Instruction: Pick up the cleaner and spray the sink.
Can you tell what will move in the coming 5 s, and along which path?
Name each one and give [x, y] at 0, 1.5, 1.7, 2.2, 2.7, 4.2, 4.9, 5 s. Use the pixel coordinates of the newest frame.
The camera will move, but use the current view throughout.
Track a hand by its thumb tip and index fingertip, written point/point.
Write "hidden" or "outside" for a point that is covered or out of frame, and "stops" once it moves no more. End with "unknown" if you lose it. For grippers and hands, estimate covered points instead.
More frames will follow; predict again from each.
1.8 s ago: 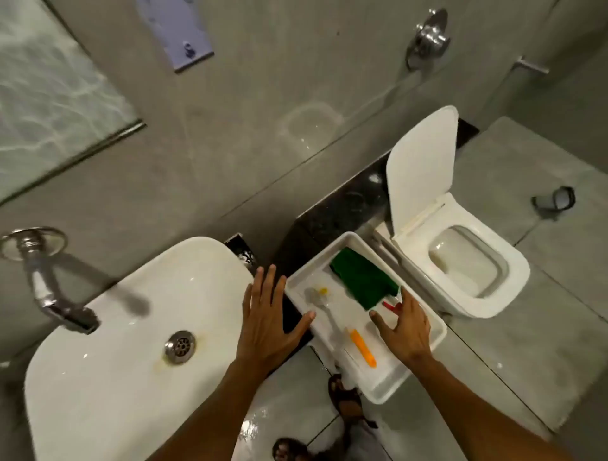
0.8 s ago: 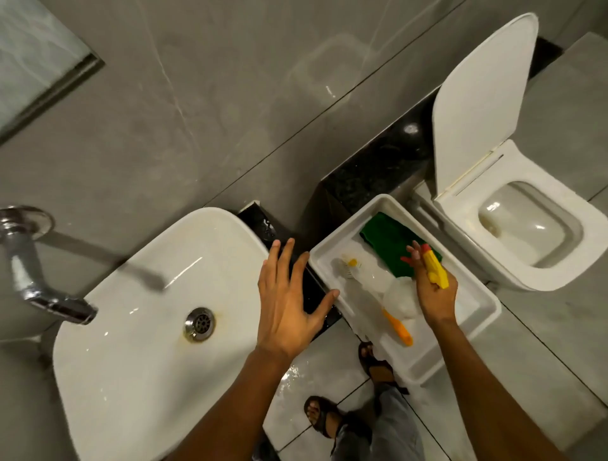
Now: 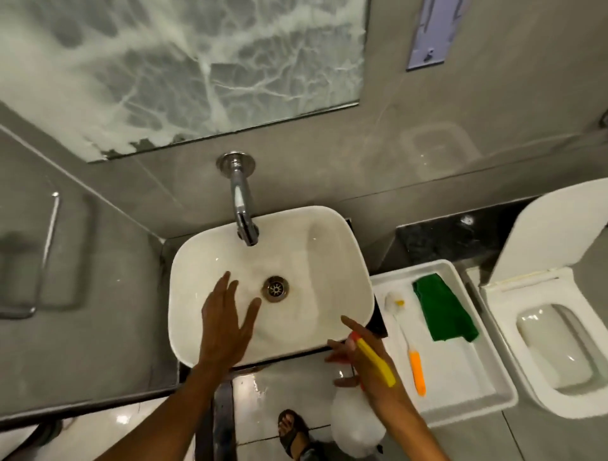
clear spray bottle with yellow and red trigger: [361, 399] [307, 428] [307, 432] [274, 441] [308, 437] [335, 449] [464, 393] [466, 383]
left hand: [256, 301]/[236, 284] [206, 305]/[191, 291] [205, 304]/[192, 292] [206, 305]/[193, 293] [205, 305]/[196, 295] [208, 307]/[195, 294] [398, 298]/[371, 266] [400, 298]/[378, 265]
right hand: [338, 335]/[338, 322] [314, 356]/[317, 363] [310, 364]/[312, 376] [272, 364]/[279, 372] [321, 357]/[327, 356] [340, 375]/[337, 363] [478, 351]/[478, 340] [480, 344]/[481, 334]

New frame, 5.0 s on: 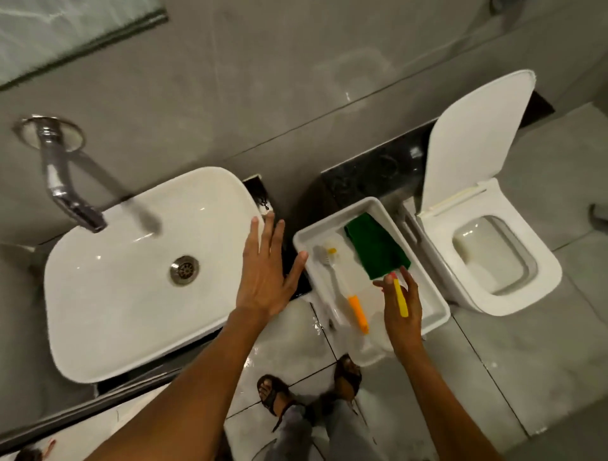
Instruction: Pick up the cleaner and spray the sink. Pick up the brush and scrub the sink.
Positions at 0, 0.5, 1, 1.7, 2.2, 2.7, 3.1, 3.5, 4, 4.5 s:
clear spray bottle with yellow and red trigger: [389, 317] [399, 293] [400, 305] stops
white scrub brush with orange handle: [345, 292] [345, 292] [345, 292] [345, 289] [324, 257] [239, 273] [153, 323] [169, 304] [142, 302] [206, 294]
left hand: [302, 249]/[277, 219] [304, 248]/[277, 219] [304, 247]/[277, 220] [305, 246]/[278, 222] [170, 285]/[146, 264] [80, 309]/[58, 295] [72, 311]/[59, 294] [68, 316]/[63, 299] [61, 319]/[60, 301] [63, 320]/[60, 301]
right hand: [392, 276]/[399, 265] [398, 266]/[411, 256] [395, 312]/[409, 324] [349, 295]/[354, 297] [306, 271]/[323, 256] [221, 288]/[236, 283] [135, 346]/[153, 326] [146, 341]/[165, 305] [124, 319]/[139, 293] [192, 316]/[206, 299]

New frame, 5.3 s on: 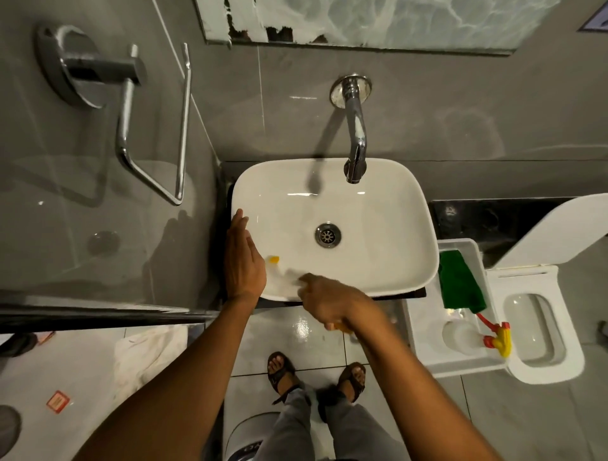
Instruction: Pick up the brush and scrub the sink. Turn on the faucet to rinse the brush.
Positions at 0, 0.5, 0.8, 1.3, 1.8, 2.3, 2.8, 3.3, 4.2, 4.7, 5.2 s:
white scrub brush with orange handle: [302, 285] [388, 289] [316, 294] [353, 278] [362, 269] [360, 266] [366, 277] [376, 272] [375, 271] [387, 268] [392, 266]
left hand: [246, 236]/[247, 221] [246, 234]/[246, 219] [263, 233]/[250, 220] [360, 188]/[324, 211] [369, 169]/[352, 179] [365, 173]/[350, 181] [368, 174]/[359, 165] [368, 175]/[360, 168] [368, 164]/[346, 166] stops
right hand: [311, 292]/[308, 285] [397, 296]/[393, 287] [326, 302]/[316, 289] [352, 289]/[353, 292] [362, 281]/[362, 283] [361, 281]/[358, 280] [374, 283]/[369, 292] [379, 284]/[381, 286] [378, 282]/[379, 284] [388, 278]/[390, 280] [394, 276]/[395, 277]

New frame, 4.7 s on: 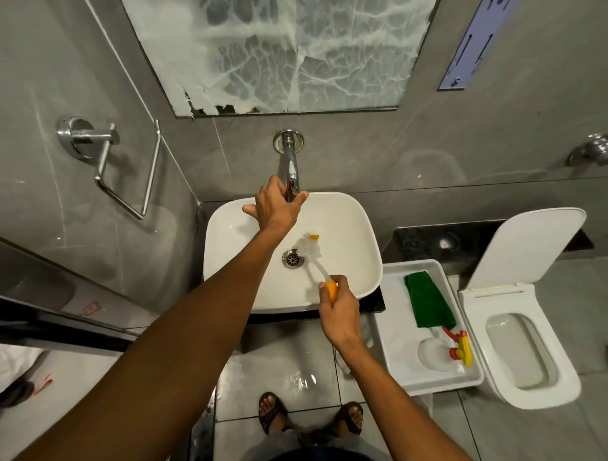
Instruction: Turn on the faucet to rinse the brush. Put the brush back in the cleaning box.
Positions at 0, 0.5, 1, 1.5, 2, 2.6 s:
white scrub brush with orange handle: [324, 273] [329, 272] [375, 272] [417, 317] [395, 310] [391, 316]
left hand: [303, 191]/[283, 195] [304, 192]/[284, 196] [321, 234]/[302, 244] [390, 272]/[372, 243] [391, 265]/[378, 241] [390, 267]/[379, 241]
right hand: [325, 281]/[327, 283] [331, 280]/[333, 281] [378, 285]/[376, 280] [420, 328]/[422, 325] [400, 322]/[402, 318] [398, 332]/[403, 325]

